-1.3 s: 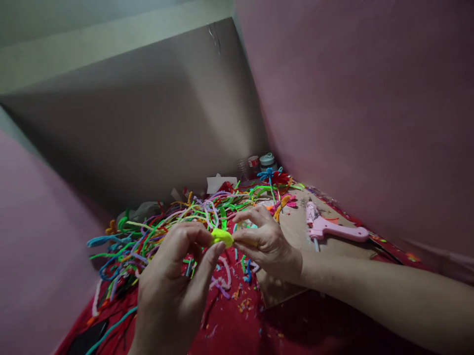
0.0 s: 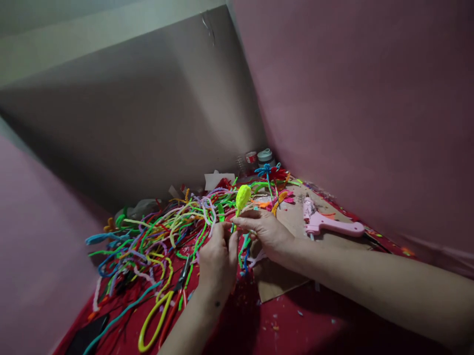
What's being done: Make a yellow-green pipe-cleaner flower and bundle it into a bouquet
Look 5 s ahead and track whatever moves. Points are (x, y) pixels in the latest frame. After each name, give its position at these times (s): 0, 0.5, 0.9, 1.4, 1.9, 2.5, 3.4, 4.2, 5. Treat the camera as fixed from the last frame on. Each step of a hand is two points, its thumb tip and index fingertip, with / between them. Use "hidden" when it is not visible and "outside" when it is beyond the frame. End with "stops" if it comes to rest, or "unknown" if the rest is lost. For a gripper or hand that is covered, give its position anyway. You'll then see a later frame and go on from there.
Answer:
yellow-green pipe-cleaner flower: (241, 202) (240, 207) (234, 207) (233, 209) (237, 207) (255, 163) (268, 152) (232, 208) (227, 215)
small yellow tape roll: hidden hidden hidden hidden hidden (258, 198) (261, 188) (244, 242) hidden
left hand: (236, 232)/(235, 229) (235, 233)/(241, 235) (236, 233)/(236, 237) (232, 233)/(236, 244) (237, 239)/(234, 233) (258, 253)/(254, 245) (247, 203)/(245, 215) (234, 240)/(230, 232) (229, 241)/(230, 249)
right hand: (231, 221)/(237, 221) (229, 226)/(231, 229) (229, 229)/(226, 233) (230, 235)/(233, 236) (232, 231)/(232, 228) (250, 185)/(249, 182) (258, 173)/(254, 172) (228, 233)/(230, 228) (223, 239)/(218, 241)

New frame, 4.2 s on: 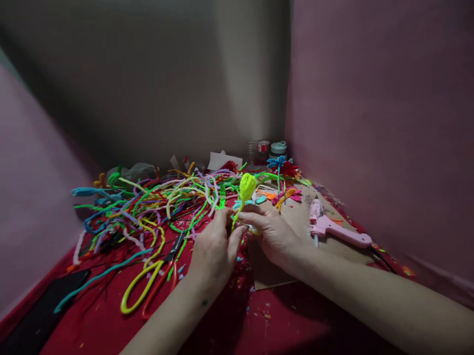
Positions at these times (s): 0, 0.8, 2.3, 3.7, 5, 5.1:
yellow-green pipe-cleaner flower: (245, 191) (240, 198) (247, 201) (245, 196) stops
left hand: (240, 224)/(237, 215) (235, 225)/(235, 233) (237, 227)/(238, 235) (240, 228)/(240, 238) (236, 226)/(237, 238) (234, 228)/(236, 239)
right hand: (239, 216)/(241, 211) (234, 220)/(227, 222) (234, 228)/(231, 224) (236, 224)/(231, 218) (235, 226)/(228, 223) (235, 228)/(228, 223)

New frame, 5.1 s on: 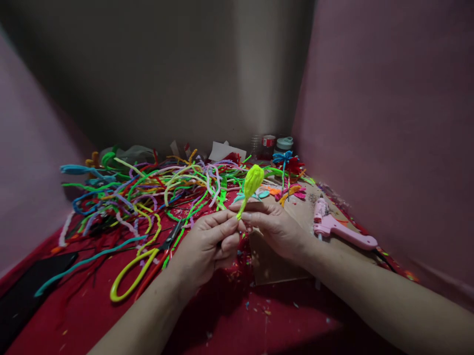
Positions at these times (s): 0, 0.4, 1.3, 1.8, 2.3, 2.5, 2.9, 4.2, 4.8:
yellow-green pipe-cleaner flower: (251, 185) (252, 187) (248, 192) (253, 193) (254, 195) (253, 192) (252, 192) (256, 194) (248, 188)
left hand: (241, 220)/(241, 231) (243, 222)/(243, 229) (238, 219)/(239, 226) (239, 217)/(235, 224) (235, 226)/(241, 224) (234, 223)/(240, 222) (238, 222)/(240, 232) (238, 225)/(243, 229) (240, 219)/(238, 229)

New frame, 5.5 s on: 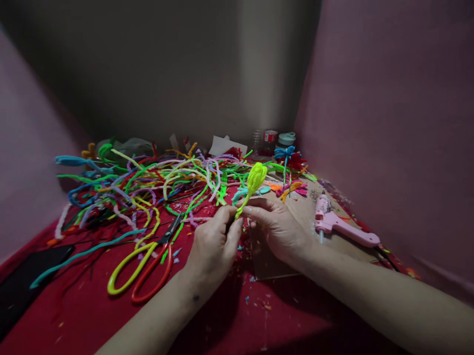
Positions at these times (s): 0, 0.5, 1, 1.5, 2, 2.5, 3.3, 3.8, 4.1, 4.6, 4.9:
left hand: (241, 221)/(242, 217) (237, 222)/(243, 215) (239, 217)/(243, 220) (243, 214)/(243, 218) (243, 217)/(245, 225) (242, 216)/(242, 221) (239, 218)/(245, 222) (246, 215)/(246, 231) (244, 217)/(244, 229) (244, 220)/(245, 233) (238, 223)/(239, 226)
right hand: (243, 211)/(246, 207) (242, 211)/(244, 209) (243, 208)/(236, 208) (242, 210)/(239, 208) (241, 209)/(238, 212) (243, 213)/(237, 209) (241, 214)/(242, 208) (243, 215)/(243, 213) (243, 214)/(236, 207) (242, 213)/(242, 211) (241, 212)/(243, 213)

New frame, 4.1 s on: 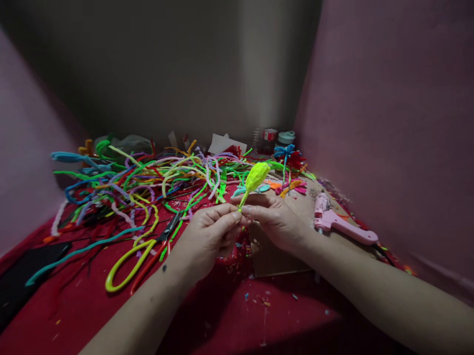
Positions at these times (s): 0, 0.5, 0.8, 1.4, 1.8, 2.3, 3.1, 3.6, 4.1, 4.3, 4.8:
right hand: (243, 211)/(236, 204) (242, 210)/(242, 208) (241, 209)/(242, 211) (240, 210)/(235, 209) (242, 210)/(244, 215) (242, 209)/(240, 210) (242, 209)/(245, 208) (243, 209)/(241, 206) (244, 203)/(242, 209) (244, 203)/(239, 209) (245, 206)/(244, 211)

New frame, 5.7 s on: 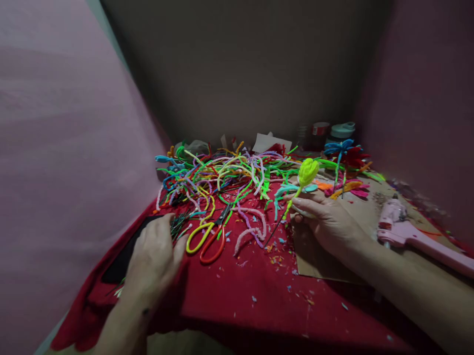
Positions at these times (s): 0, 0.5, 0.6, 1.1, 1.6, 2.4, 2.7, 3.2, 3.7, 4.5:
bunch of dark green floral wires: (176, 225) (170, 230) (169, 230) (194, 193) (250, 196) (240, 197) stops
bundle of multicolored pipe cleaners: hidden hidden hidden hidden hidden (224, 147) (224, 147) (224, 148) (227, 135) (242, 145)
left hand: (185, 233)/(177, 217) (164, 247)/(167, 241) (160, 250)/(164, 242) (185, 209)/(192, 192) (241, 200)/(253, 191) (249, 219)/(257, 214) (230, 214)/(237, 213) (216, 158)/(219, 141) (223, 140)/(229, 133) (291, 209)/(291, 209)

